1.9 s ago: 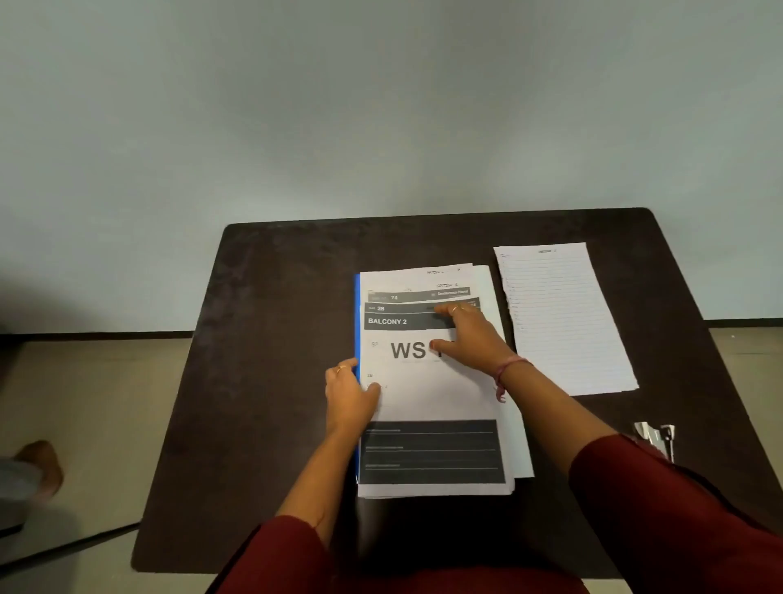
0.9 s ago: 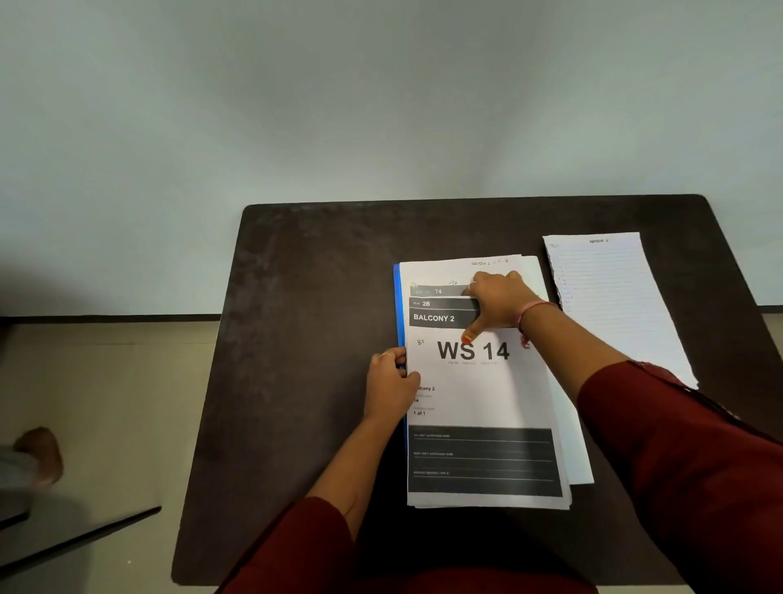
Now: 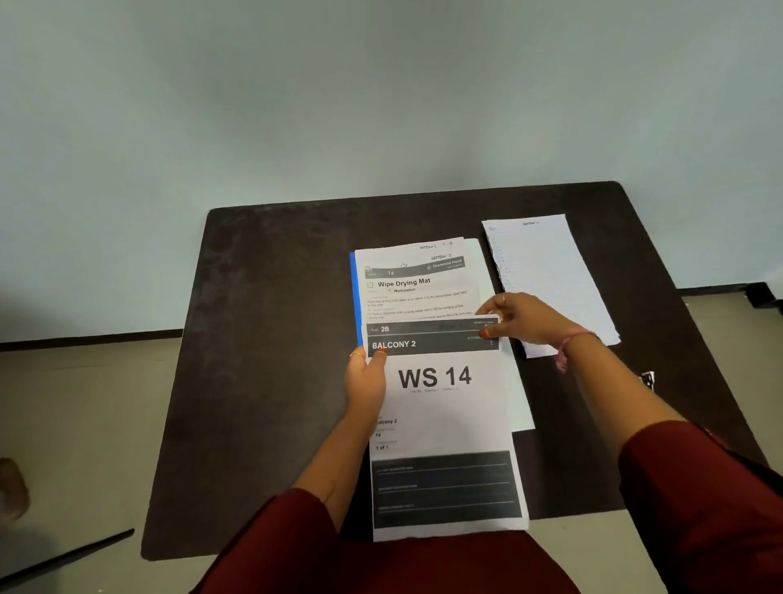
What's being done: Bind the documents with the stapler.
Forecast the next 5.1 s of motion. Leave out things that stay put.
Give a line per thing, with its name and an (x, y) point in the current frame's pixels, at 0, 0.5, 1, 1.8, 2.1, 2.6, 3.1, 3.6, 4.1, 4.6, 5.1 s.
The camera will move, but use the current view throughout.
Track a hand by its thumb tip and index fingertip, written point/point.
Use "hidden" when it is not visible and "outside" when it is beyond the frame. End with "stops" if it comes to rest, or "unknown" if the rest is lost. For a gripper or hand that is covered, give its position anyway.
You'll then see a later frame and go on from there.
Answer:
WS 14 document stack: (442, 416) (454, 415) (455, 414) (453, 413) (456, 414) (461, 417) stops
left hand: (381, 352)/(386, 348) (390, 354)/(392, 352) (387, 356)/(390, 362) (373, 356)/(372, 352) (376, 362)/(372, 355) (380, 362)/(362, 330) (386, 384)/(397, 371) (389, 397)/(403, 392) (392, 392)/(401, 384) (380, 389)/(373, 381) (373, 391)/(381, 386)
right hand: (482, 332)/(479, 317) (496, 326)/(493, 312) (494, 323)/(493, 314) (492, 322)/(491, 312) (493, 320)/(493, 312) (501, 337)/(496, 323) (524, 333)/(504, 349) (480, 326)/(474, 310) (483, 319)/(479, 318) (514, 361)/(496, 364) (475, 322)/(472, 309)

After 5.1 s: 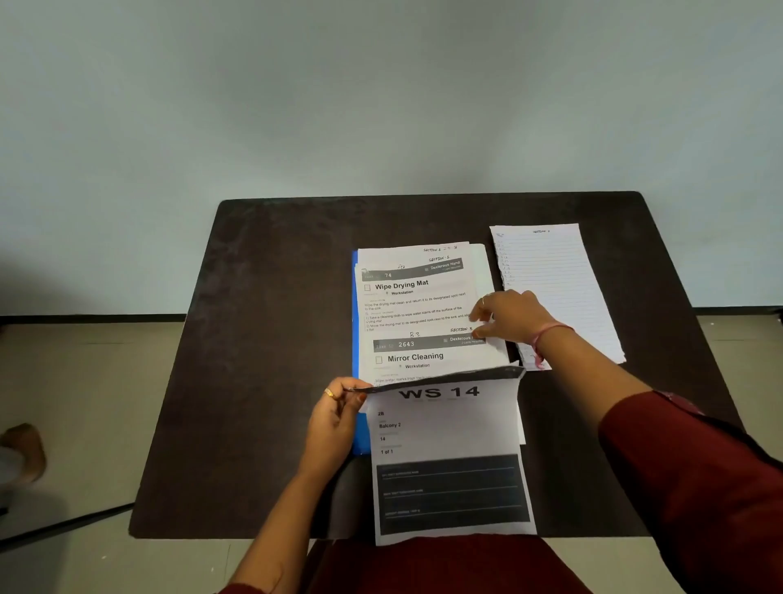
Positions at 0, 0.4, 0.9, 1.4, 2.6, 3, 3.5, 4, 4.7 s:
WS 14 document stack: (445, 431) (445, 430) (444, 429) (446, 431) (444, 428) (444, 428) (447, 424) (448, 424) (432, 406)
left hand: (359, 394)/(368, 389) (361, 398)/(376, 392) (372, 403)/(373, 394) (367, 404)/(369, 395) (370, 401)/(365, 394) (373, 399)/(373, 390) (373, 380)/(371, 373) (382, 358)/(379, 349) (367, 313)/(376, 297)
right hand: (472, 331)/(471, 317) (480, 320)/(475, 321) (507, 370)/(498, 372) (472, 335)/(469, 320) (471, 325)/(466, 318) (472, 330)/(469, 326) (504, 331)/(477, 348) (492, 373)/(486, 358) (477, 363)/(469, 351)

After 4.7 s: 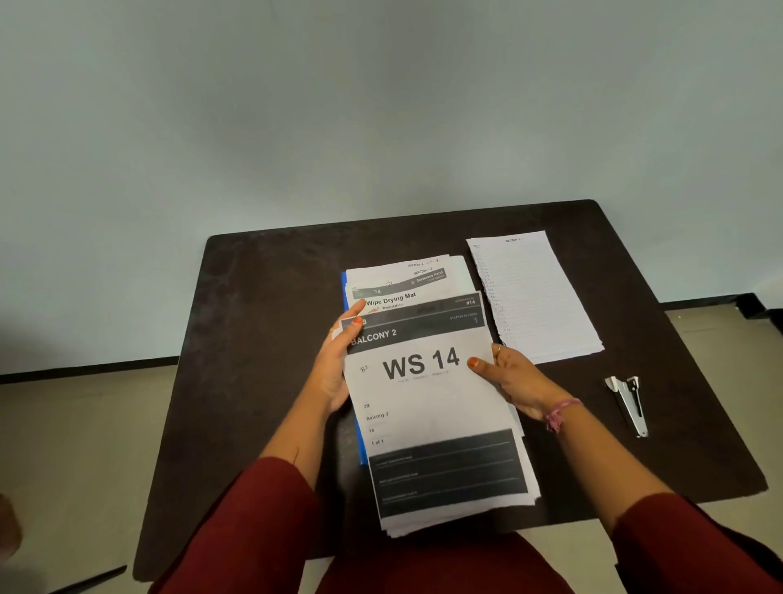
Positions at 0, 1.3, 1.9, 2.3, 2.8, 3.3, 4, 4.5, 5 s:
WS 14 document stack: (433, 404) (440, 423) (439, 425) (466, 408) (498, 402) (488, 407) (476, 412) stops
silver and white stapler: (630, 403) (630, 403) (630, 403) (630, 403) (630, 403) (630, 396) (602, 369) (476, 323) (427, 326)
left hand: (363, 322)/(370, 307) (373, 338)/(374, 337) (376, 351)/(381, 359) (396, 332)/(398, 335) (427, 343)/(430, 337) (419, 344)/(425, 340) (411, 347)/(414, 339) (403, 340)/(402, 336) (402, 341)/(400, 336)
right hand: (470, 359)/(461, 349) (483, 390)/(479, 373) (478, 406)/(474, 386) (507, 388)/(500, 370) (535, 383)/(527, 368) (615, 381)/(630, 371) (594, 354)/(588, 351) (462, 299)/(456, 316) (427, 334)/(411, 319)

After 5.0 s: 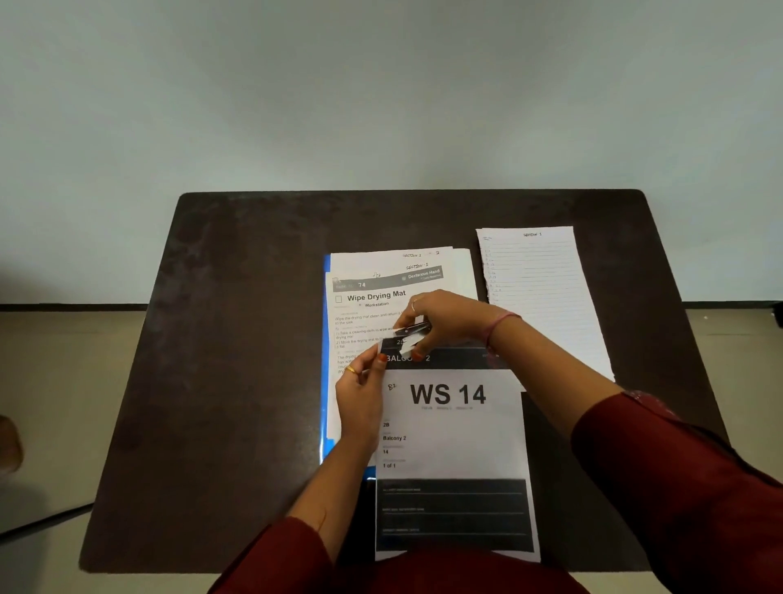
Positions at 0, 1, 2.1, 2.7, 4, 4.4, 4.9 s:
silver and white stapler: (412, 337) (396, 346) (433, 325) (536, 338) (519, 354) (419, 338) (401, 332)
left hand: (379, 356)/(379, 346) (408, 364)/(386, 349) (392, 359)/(390, 353) (386, 358)/(385, 352) (381, 364)/(384, 362) (380, 366)/(378, 364) (378, 370)/(376, 367)
right hand: (409, 351)/(395, 328) (398, 357)/(382, 341) (415, 343)/(430, 339) (510, 335)/(512, 336) (493, 353)/(505, 356) (413, 341)/(407, 344) (398, 338)/(392, 317)

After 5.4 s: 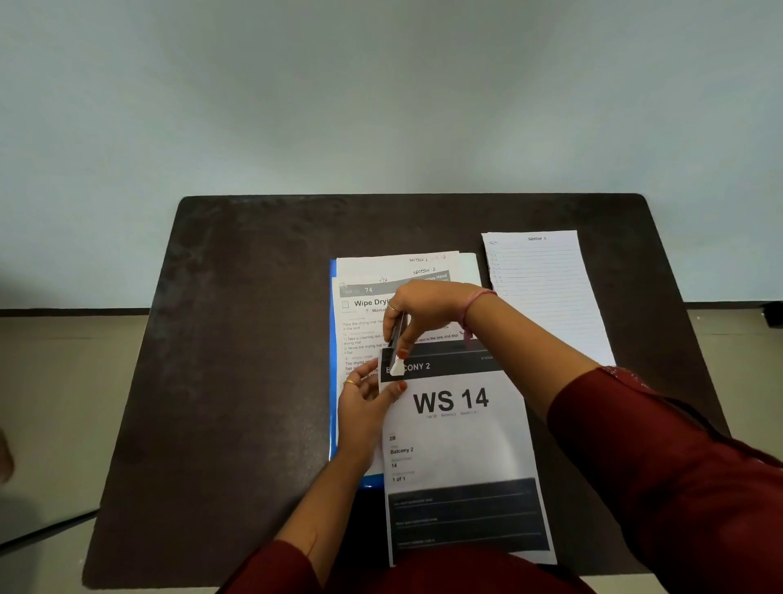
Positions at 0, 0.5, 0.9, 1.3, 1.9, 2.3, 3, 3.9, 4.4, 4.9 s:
WS 14 document stack: (458, 448) (457, 448) (457, 448) (456, 448) (458, 450) (458, 445) (452, 442) (529, 373) (569, 311) (556, 302)
silver and white stapler: (398, 343) (397, 344) (394, 343) (392, 344) (420, 345) (489, 350) (629, 461) stops
left hand: (401, 382)/(380, 364) (406, 373)/(391, 365) (396, 365)/(389, 369) (397, 366)/(387, 369) (397, 412)/(400, 409) (395, 411)/(397, 404) (392, 413)/(387, 399) (471, 352)/(465, 349) (533, 364)/(519, 337) (541, 355)/(522, 323)
right hand: (395, 350)/(385, 337) (394, 349)/(385, 341) (389, 349)/(384, 340) (387, 348)/(380, 337) (416, 356)/(406, 335) (478, 360)/(489, 340) (621, 459)/(638, 464) (608, 403)/(602, 380) (640, 330)/(630, 323) (615, 314)/(613, 310)

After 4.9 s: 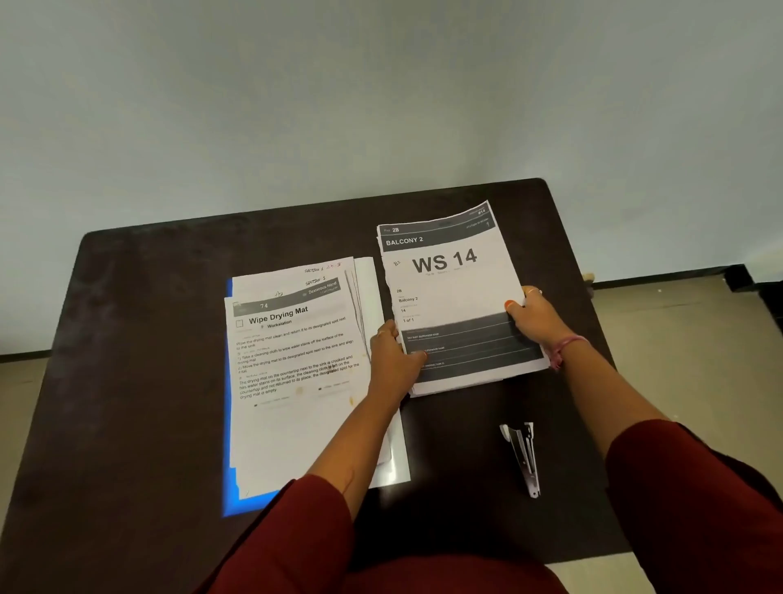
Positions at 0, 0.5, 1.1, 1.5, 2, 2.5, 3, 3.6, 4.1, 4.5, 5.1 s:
Wipe Drying Mat document stack: (302, 374) (302, 374) (302, 374) (329, 371) (338, 373) (339, 374) (330, 411) (342, 436) (352, 447) stops
left hand: (428, 352)/(410, 322) (359, 359)/(323, 329) (241, 410)/(211, 382) (241, 413)/(224, 380) (255, 488)/(239, 391) (256, 486)/(240, 391) (226, 402)/(221, 373) (248, 417)/(257, 406) (244, 406)/(226, 375) (242, 382)/(248, 355) (250, 389)/(250, 354)
right hand: (509, 301)/(512, 297) (478, 308)/(509, 284) (325, 324)/(340, 289) (283, 322)/(293, 271) (309, 315)/(314, 276) (299, 304)/(315, 284) (324, 339)/(311, 331) (365, 373)/(373, 351) (375, 395)/(380, 375) (363, 358)/(370, 332) (367, 357)/(361, 350)

